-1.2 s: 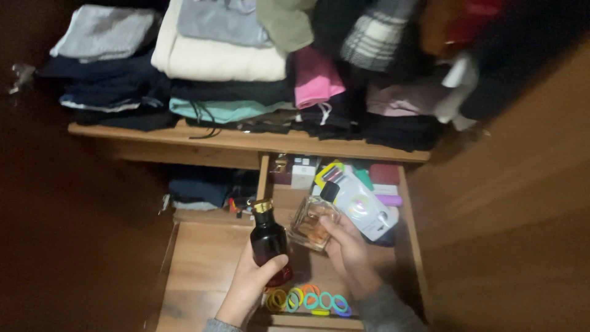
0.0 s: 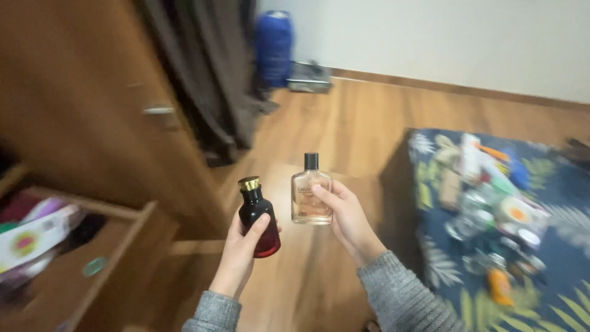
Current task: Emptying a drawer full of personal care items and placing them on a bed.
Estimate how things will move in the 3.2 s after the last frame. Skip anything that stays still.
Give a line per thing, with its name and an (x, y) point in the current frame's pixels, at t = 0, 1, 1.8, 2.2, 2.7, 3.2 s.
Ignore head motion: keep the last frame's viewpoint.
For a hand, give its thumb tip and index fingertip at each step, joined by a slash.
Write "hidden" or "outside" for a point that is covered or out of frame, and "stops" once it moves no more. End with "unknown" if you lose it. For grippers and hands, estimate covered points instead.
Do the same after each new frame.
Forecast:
dark red perfume bottle with gold cap: (259, 219) (545, 195) (573, 245) (563, 259) (557, 245) (574, 258)
clear square perfume bottle with black cap: (312, 194) outside (578, 269) (582, 271) (588, 276) (585, 268)
left hand: (266, 215)/(263, 203) (553, 210)/(540, 187) (568, 253)/(581, 242) (549, 257)/(568, 252) (570, 263)/(581, 266) (565, 256)/(575, 254)
right hand: (314, 188)/(309, 181) (582, 204)/outside (568, 266)/(582, 273) (566, 265)/(588, 269) (572, 271)/(589, 274) (573, 264)/(588, 267)

